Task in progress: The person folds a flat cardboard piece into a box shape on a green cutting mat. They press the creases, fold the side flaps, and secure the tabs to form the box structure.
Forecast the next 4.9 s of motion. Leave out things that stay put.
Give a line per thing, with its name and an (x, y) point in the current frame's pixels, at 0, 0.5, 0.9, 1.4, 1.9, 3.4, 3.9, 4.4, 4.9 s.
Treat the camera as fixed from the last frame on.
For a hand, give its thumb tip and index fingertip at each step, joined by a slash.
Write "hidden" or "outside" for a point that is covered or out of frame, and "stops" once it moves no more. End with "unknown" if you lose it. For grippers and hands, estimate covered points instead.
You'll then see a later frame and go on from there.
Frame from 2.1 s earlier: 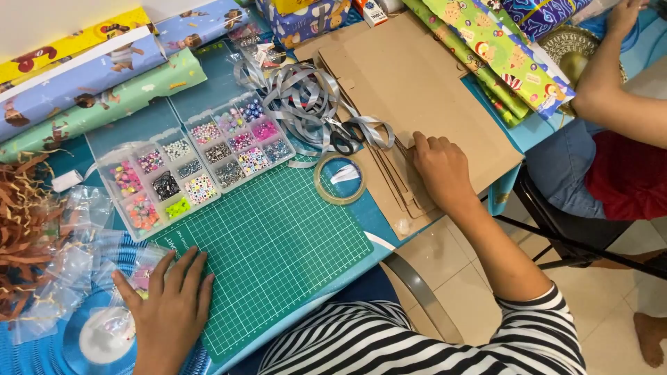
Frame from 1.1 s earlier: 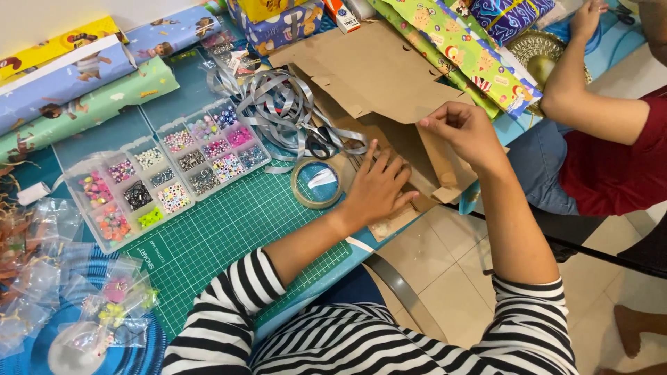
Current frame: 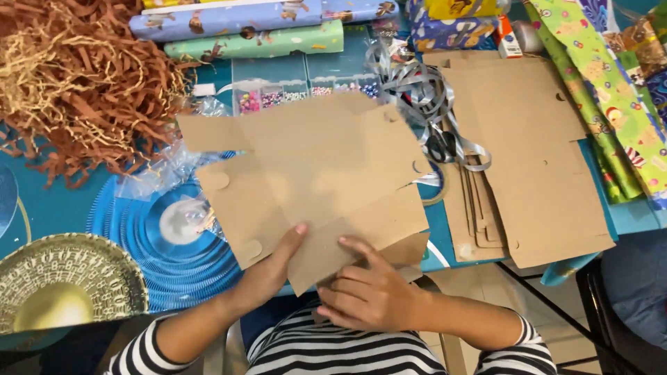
brown cardboard box blank: (313, 182) (315, 130) (312, 137) (317, 129) (317, 125) (317, 125) (312, 137) (321, 165) (325, 177)
left hand: (301, 225)/(303, 207) (280, 126)/(222, 74) (316, 259)/(319, 241) (307, 230)/(318, 217) (334, 256)/(322, 213) (329, 259)/(320, 218) (332, 289)/(323, 234) (304, 271)/(308, 260) (297, 197)/(293, 191)
right hand: (315, 307)/(322, 294) (345, 261)/(337, 231) (364, 236)/(360, 234) (324, 258)/(330, 218) (333, 265)/(355, 204) (312, 250)/(318, 207) (341, 283)/(344, 217) (390, 263)/(382, 248) (366, 187)/(362, 178)

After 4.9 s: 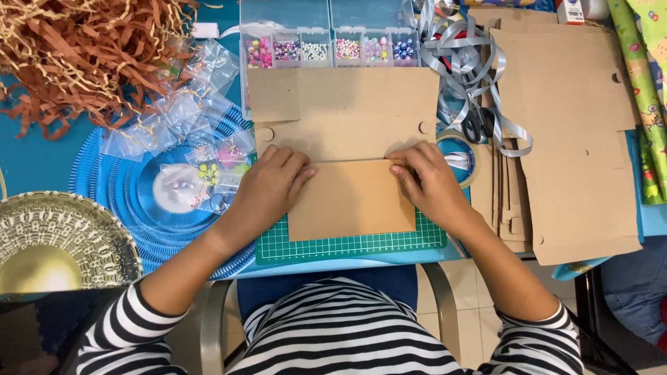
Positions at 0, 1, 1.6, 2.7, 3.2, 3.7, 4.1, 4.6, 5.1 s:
brown cardboard box blank: (346, 151) (347, 168) (347, 166) (342, 163) (342, 165) (339, 164) (337, 166) (338, 169) (343, 170)
roll of clear tape: (454, 160) (454, 160) (454, 160) (454, 160) (454, 160) (454, 160) (465, 169) (480, 135) (480, 140)
left hand: (313, 172)/(308, 164) (351, 217)/(341, 167) (343, 226)/(322, 172) (331, 212)/(317, 170) (331, 210)/(315, 168) (332, 209)/(316, 167) (332, 210)/(316, 166) (342, 214)/(318, 166) (333, 208)/(323, 167)
right hand: (391, 167)/(388, 156) (355, 269)/(384, 197) (328, 269)/(342, 187) (339, 227)/(374, 156) (356, 241)/(366, 176) (416, 202)/(413, 176) (474, 192)/(473, 179) (440, 168)/(451, 144) (317, 277)/(330, 187)

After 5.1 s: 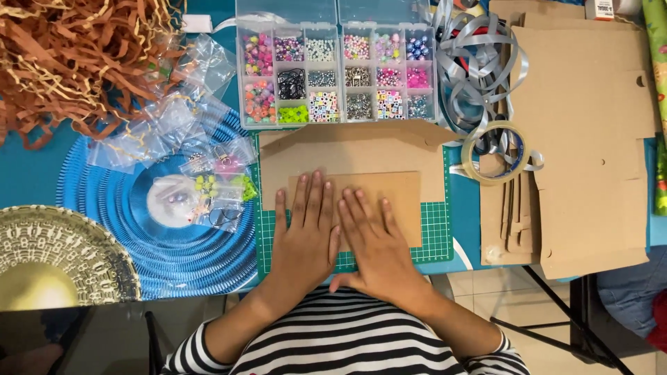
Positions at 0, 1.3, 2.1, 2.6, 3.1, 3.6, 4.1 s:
brown cardboard box blank: (352, 185) (356, 187) (356, 225) (355, 209) (361, 225) (355, 228) (354, 227)
left hand: (341, 226)/(331, 183) (341, 255)/(335, 205) (330, 278)/(358, 262) (277, 209)/(311, 209) (368, 253)/(372, 200) (369, 265)/(359, 206) (369, 264)/(358, 202)
right hand: (325, 298)/(337, 202) (401, 152)/(404, 106) (389, 208)/(384, 173) (396, 218)/(401, 180) (401, 219)/(388, 186) (352, 244)/(343, 165) (389, 281)/(391, 201)

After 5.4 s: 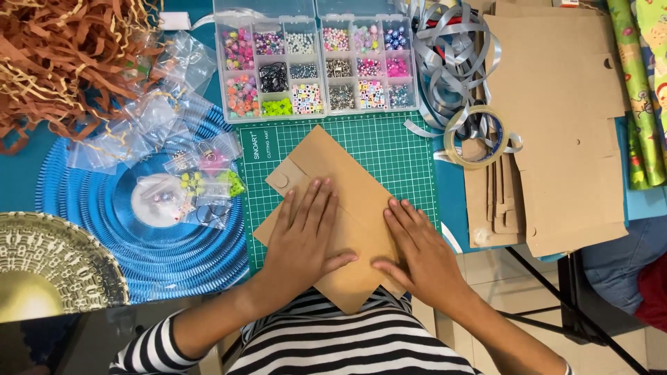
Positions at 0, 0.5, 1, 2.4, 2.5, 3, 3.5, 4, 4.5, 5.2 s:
brown cardboard box blank: (342, 217) (349, 219) (364, 176) (392, 158) (391, 157) (390, 156) (394, 155) (386, 157) (386, 163) (386, 165)
left hand: (362, 259)/(336, 194) (319, 241)/(301, 196) (226, 224)/(230, 179) (288, 241)/(289, 212) (288, 233)/(291, 215) (316, 265)/(304, 217) (321, 271)/(303, 215) (326, 271)/(302, 213) (321, 266)/(296, 213) (369, 268)/(362, 207)
right hand: (371, 267)/(384, 211) (436, 230)/(427, 211) (480, 182)/(479, 166) (331, 211)/(330, 201) (335, 210)/(327, 206) (313, 260)/(309, 218) (337, 253)/(338, 209) (310, 261)/(306, 217) (371, 233)/(363, 217) (365, 236)/(363, 211)

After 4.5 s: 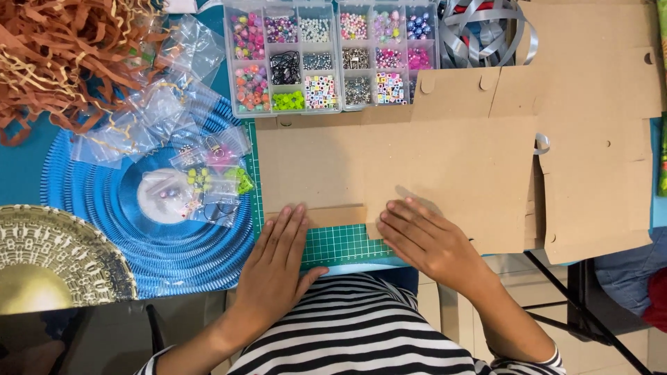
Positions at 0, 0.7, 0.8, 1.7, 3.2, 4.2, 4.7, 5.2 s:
brown cardboard box blank: (404, 167) (404, 167) (401, 168) (394, 168) (399, 169) (392, 162) (387, 164) (386, 168)
left hand: (332, 270)/(308, 216) (381, 273)/(377, 211) (380, 274)/(377, 212) (387, 278)/(374, 214) (372, 220)/(374, 216) (416, 266)/(423, 219) (421, 276)/(435, 224) (466, 284)/(467, 215)
right hand: (384, 239)/(378, 223) (378, 241)/(377, 216) (380, 245)/(379, 216) (452, 235)/(453, 224) (426, 198)/(444, 168) (395, 263)/(421, 204) (481, 269)/(515, 210) (512, 194)/(520, 197)

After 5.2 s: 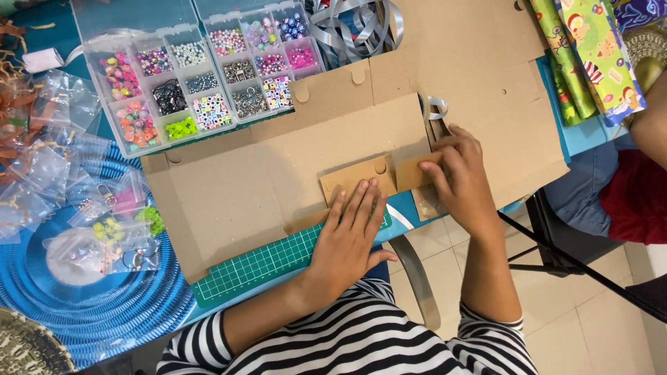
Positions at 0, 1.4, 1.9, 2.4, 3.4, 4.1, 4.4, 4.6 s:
brown cardboard box blank: (300, 169) (303, 174) (351, 159) (432, 165) (308, 168) stops
left hand: (402, 259)/(385, 194) (334, 258)/(326, 212) (298, 271)/(333, 231) outside/(6, 230) (244, 297)/(229, 250) (205, 245)/(203, 230) (254, 286)/(220, 239) (260, 288)/(220, 238)
right hand: (421, 162)/(431, 163) (407, 178)/(432, 163) (491, 173)/(535, 158) (509, 18)/outside (278, 282)/(249, 230) (239, 278)/(221, 242) (243, 276)/(218, 242) (279, 297)/(237, 242)

